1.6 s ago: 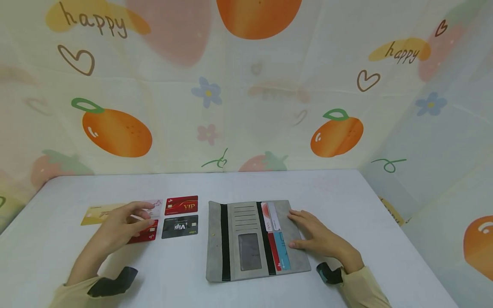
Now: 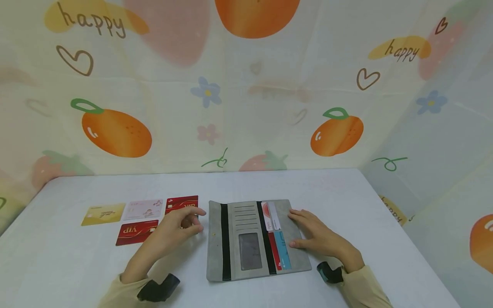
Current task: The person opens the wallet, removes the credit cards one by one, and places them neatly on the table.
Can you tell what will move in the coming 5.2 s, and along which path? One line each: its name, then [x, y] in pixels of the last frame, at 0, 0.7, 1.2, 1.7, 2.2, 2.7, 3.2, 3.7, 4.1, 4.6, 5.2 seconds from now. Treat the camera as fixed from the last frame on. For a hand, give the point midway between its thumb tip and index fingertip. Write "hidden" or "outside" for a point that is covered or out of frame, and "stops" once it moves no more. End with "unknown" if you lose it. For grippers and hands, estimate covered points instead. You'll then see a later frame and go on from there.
left hand: [201, 221] [221, 215] [235, 212] [248, 212] [257, 210] stops

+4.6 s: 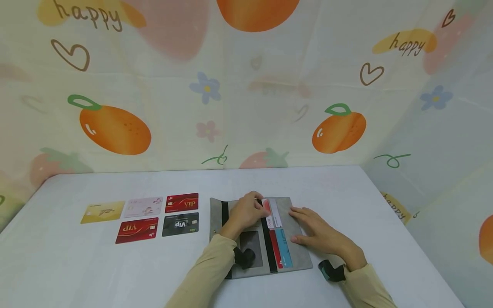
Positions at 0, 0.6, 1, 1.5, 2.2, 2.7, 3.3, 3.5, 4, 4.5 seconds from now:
white card with red-pink circles: [268, 214] [266, 214] [266, 214] [264, 214] [263, 214] [261, 216] [258, 219] [256, 221] [250, 223] [245, 224]
left hand: [262, 205] [258, 205] [255, 205] [256, 204] [253, 206] [250, 207] [249, 207] [248, 209] [241, 212] [236, 214]

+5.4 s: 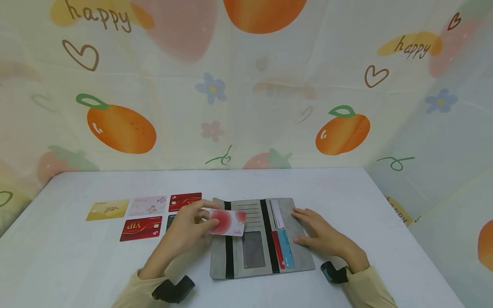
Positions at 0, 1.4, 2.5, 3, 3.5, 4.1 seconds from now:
white card with red-pink circles: [227, 222] [172, 214] [122, 215] [105, 222] [97, 226] [97, 231]
left hand: [216, 214] [164, 205] [113, 208] [97, 212] [90, 212] [80, 219]

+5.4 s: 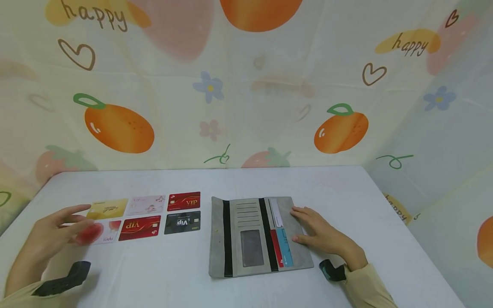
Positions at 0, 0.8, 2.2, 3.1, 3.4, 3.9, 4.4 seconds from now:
left hand: [86, 210] [108, 206] [165, 204] [211, 203] [219, 204] [235, 210] [252, 218]

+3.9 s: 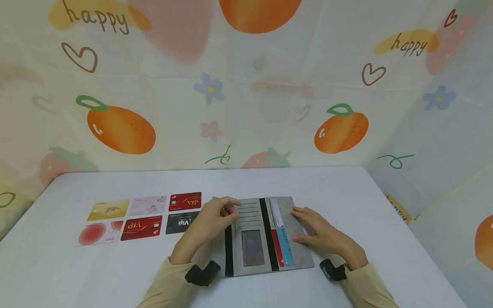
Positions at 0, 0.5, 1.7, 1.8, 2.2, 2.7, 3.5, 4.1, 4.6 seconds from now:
red VIP card: [277, 248] [277, 248] [277, 248] [277, 248] [278, 248] [278, 248] [272, 247] [271, 249] [268, 252]
left hand: [236, 210] [252, 218] [269, 234] [270, 234] [270, 233] [271, 234] [264, 234] [263, 236] [260, 240]

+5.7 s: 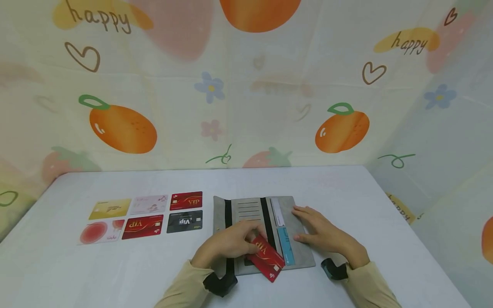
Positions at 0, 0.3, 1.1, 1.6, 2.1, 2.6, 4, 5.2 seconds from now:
red VIP card: [264, 258] [261, 257] [247, 248] [235, 243] [221, 235] [205, 228] [183, 237] [183, 245]
left hand: [259, 244] [254, 244] [238, 237] [223, 233] [209, 228] [193, 221] [173, 229] [172, 239]

